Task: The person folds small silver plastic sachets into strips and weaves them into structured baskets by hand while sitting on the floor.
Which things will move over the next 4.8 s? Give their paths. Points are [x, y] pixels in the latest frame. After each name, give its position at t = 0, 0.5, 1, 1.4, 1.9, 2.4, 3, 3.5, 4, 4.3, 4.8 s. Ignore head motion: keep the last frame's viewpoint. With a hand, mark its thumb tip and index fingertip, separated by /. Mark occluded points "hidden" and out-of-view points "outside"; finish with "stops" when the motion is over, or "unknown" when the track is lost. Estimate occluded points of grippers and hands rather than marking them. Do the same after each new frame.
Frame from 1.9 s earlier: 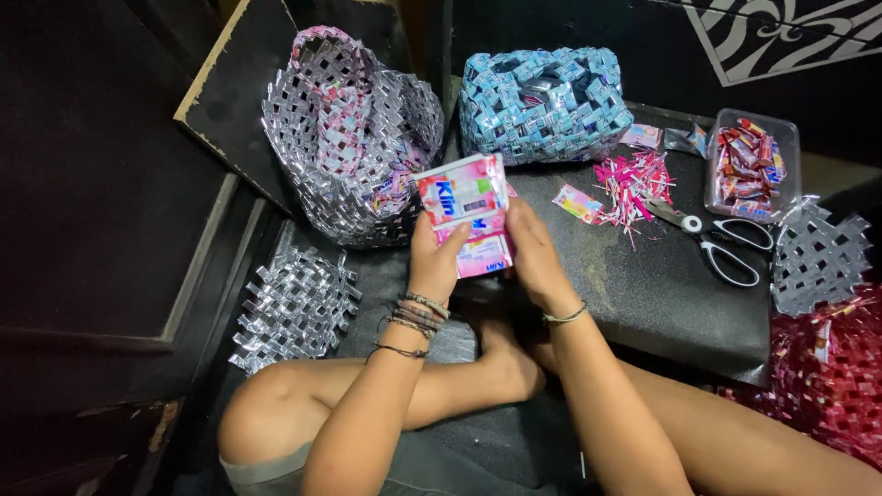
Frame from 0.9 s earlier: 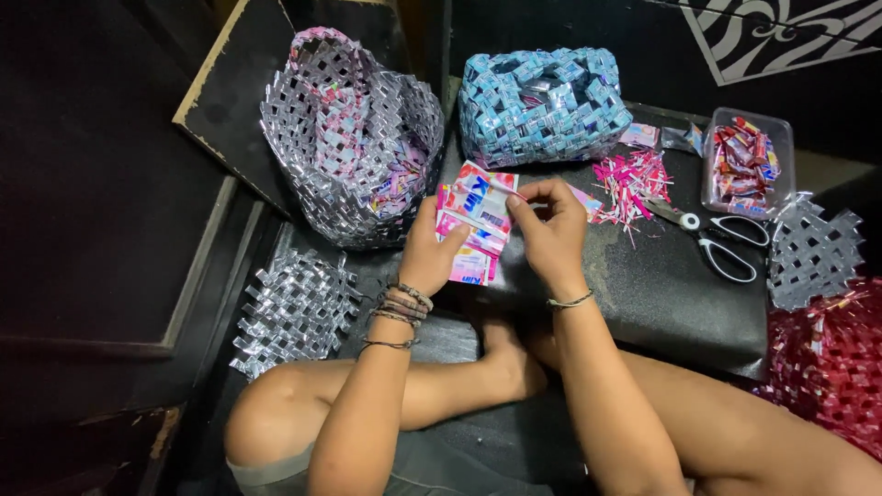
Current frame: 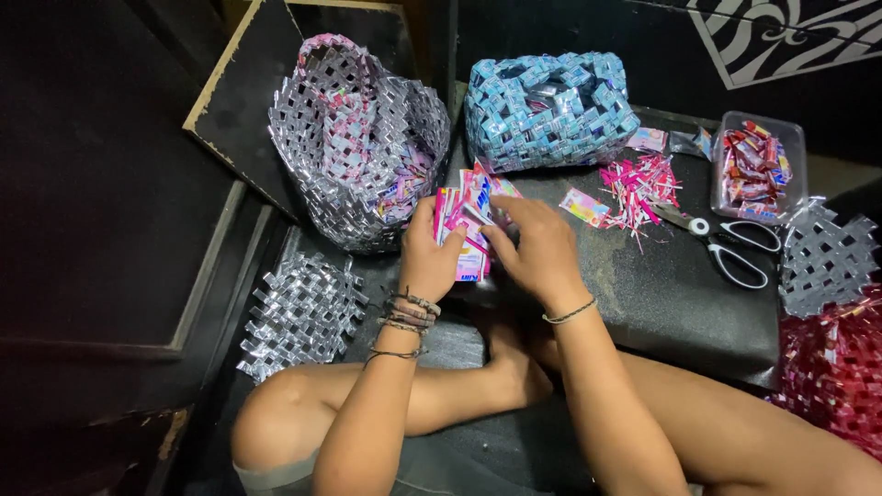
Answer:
stack of pink Klin sachets: [463, 231] [382, 194] [374, 192] [380, 194] [381, 195] [379, 195] [382, 196] [439, 224] [362, 192] [355, 191] [368, 195]
pink and white Klin sachet: [480, 196] [511, 196] [485, 208] [464, 208] [455, 216] [449, 212] [453, 204] [450, 204] [447, 203] hidden hidden
bright pink Klin sachet: hidden [390, 176] [382, 173] [386, 175] [388, 178] [385, 178] [390, 179] [461, 208] [481, 209] [455, 202] [454, 197]
left hand: [461, 232]/[452, 208] [375, 199]/[355, 183] [368, 195]/[349, 182] [371, 199]/[352, 186] [372, 200]/[354, 186] [370, 200]/[351, 187] [374, 201]/[355, 188] [445, 223]/[427, 197] [357, 199]/[335, 191] [352, 196]/[330, 193] [364, 200]/[345, 192]
right hand: [487, 231]/[493, 206] [546, 203]/[536, 187] [468, 241]/[498, 197] [455, 233]/[473, 178] [444, 246]/[460, 184] [445, 243]/[446, 184] [449, 240]/[455, 215] [475, 208]/[488, 191] [506, 216]/[496, 202] [463, 227]/[470, 203] [462, 225]/[469, 199]

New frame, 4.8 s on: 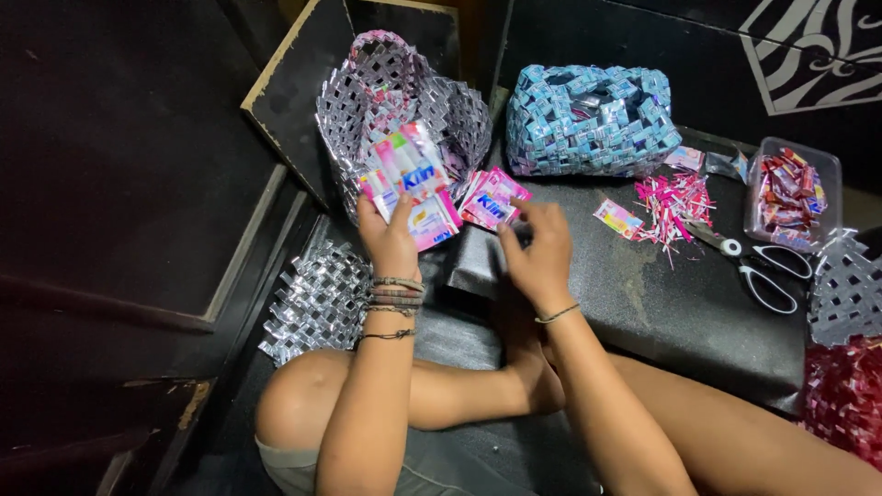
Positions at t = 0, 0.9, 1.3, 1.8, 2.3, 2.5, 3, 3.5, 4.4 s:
stack of pink Klin sachets: [409, 190] [415, 207] [421, 206] [464, 221] [476, 223] [463, 217] [427, 206] [420, 201] [408, 196]
pink and white Klin sachet: [411, 163] [504, 197] [499, 197] [501, 186] [501, 186] [501, 186] [501, 186] hidden hidden
pale pink Klin sachet: hidden [419, 216] [425, 213] [470, 230] [488, 230] [504, 229] [523, 209] [495, 200] [491, 197]
bright pink Klin sachet: hidden hidden hidden hidden hidden hidden [441, 215] [433, 210] [558, 181]
left hand: [406, 195]/[388, 186] [403, 197]/[387, 189] [411, 196]/[397, 192] [466, 216]/[450, 204] [473, 215]/[459, 205] [468, 213]/[459, 206] [410, 203]/[402, 197] [401, 196]/[394, 195] [398, 199]/[386, 195]
right hand: [500, 228]/[510, 203] [513, 201]/[543, 188] [528, 210]/[540, 198] [480, 225]/[497, 213] [500, 215]/[511, 210] [513, 214]/[522, 201] [551, 209]/[539, 211] [523, 197]/[535, 182] [575, 194]/[572, 187]

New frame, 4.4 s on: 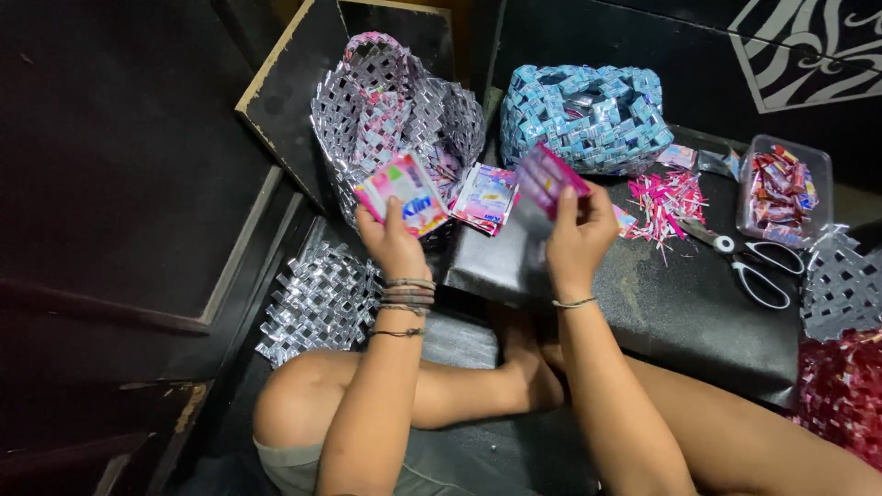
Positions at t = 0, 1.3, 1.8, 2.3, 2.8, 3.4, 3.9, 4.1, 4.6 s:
stack of pink Klin sachets: [402, 196] [455, 205] [452, 211] [459, 222] [461, 227] [436, 214] [404, 209] [407, 212] [441, 218]
bright pink Klin sachet: [551, 179] [495, 181] [495, 181] [495, 181] [495, 181] [495, 181] hidden hidden hidden
pink and white Klin sachet: [407, 194] [462, 205] [474, 212] [470, 221] [468, 229] [461, 231] [510, 183] [490, 190] [493, 180]
pale pink Klin sachet: hidden hidden hidden hidden hidden hidden [405, 211] [409, 213] [447, 218]
left hand: [393, 198]/[381, 194] [459, 207]/[436, 198] [440, 209]/[443, 203] [437, 204]/[452, 197] [434, 205]/[447, 202] [407, 211]/[421, 205] [365, 212]/[375, 205] [369, 212]/[382, 206] [421, 207]/[433, 209]
right hand: [568, 191]/[565, 185] [473, 213]/[488, 196] [493, 205]/[500, 207] [490, 210]/[496, 211] [491, 214]/[492, 211] [477, 225]/[477, 219] [529, 189]/[537, 189] [508, 183]/[523, 182] [463, 217]/[471, 199]

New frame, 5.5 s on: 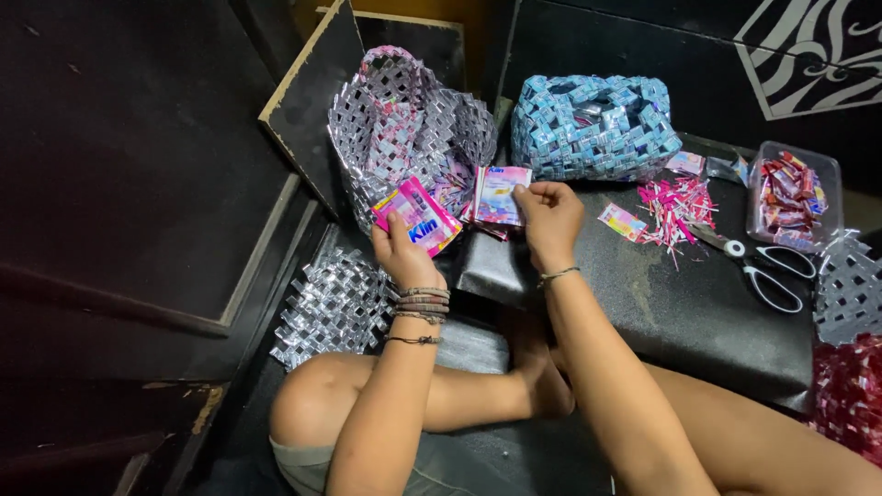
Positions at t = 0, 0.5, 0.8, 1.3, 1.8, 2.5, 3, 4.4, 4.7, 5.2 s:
stack of pink Klin sachets: [416, 218] [444, 221] [435, 220] [442, 222] [434, 222] [442, 228] [478, 243] [479, 235] [475, 215] [450, 206]
bright pink Klin sachet: [416, 216] [448, 223] [470, 225] [531, 192] [496, 200] [495, 203] [499, 190] [499, 190] hidden hidden
bright pink Klin sachet: hidden hidden hidden [444, 222] [435, 222] [445, 228] [480, 243] [495, 235] [525, 215] [514, 203]
left hand: [390, 213]/[395, 215] [434, 211]/[430, 211] [436, 214]/[438, 215] [420, 212]/[423, 209] [407, 213]/[410, 210] [414, 215]/[420, 214] [462, 216]/[470, 222] [482, 215]/[471, 221] [455, 209]/[458, 212] [423, 205]/[424, 208]
right hand: [517, 189]/[531, 190] [483, 212]/[488, 201] [481, 218]/[488, 218] [557, 186]/[555, 190] [518, 193]/[525, 181] [510, 235]/[528, 204] [504, 233]/[507, 216] [500, 225]/[507, 223] [541, 206]/[542, 207] [542, 192]/[553, 184]

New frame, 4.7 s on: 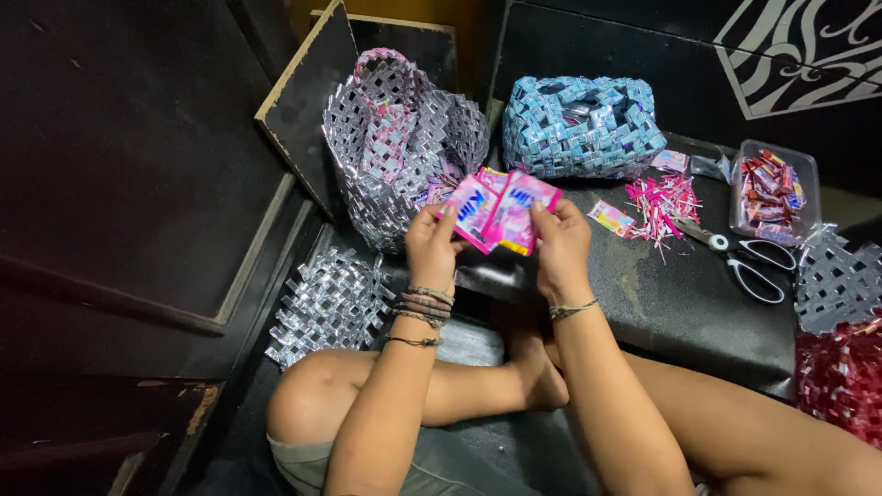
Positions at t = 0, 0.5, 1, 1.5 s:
stack of pink Klin sachets: [471, 212] [446, 203] [494, 217] [564, 251]
bright pink Klin sachet: [521, 212] [510, 200] [510, 193] [510, 193]
left hand: [451, 206]/[454, 209] [420, 202]/[421, 206] [477, 214]/[474, 221] [548, 238]/[537, 257]
right hand: [537, 203]/[538, 204] [538, 190]/[548, 182] [514, 217]/[524, 205] [606, 238]/[597, 264]

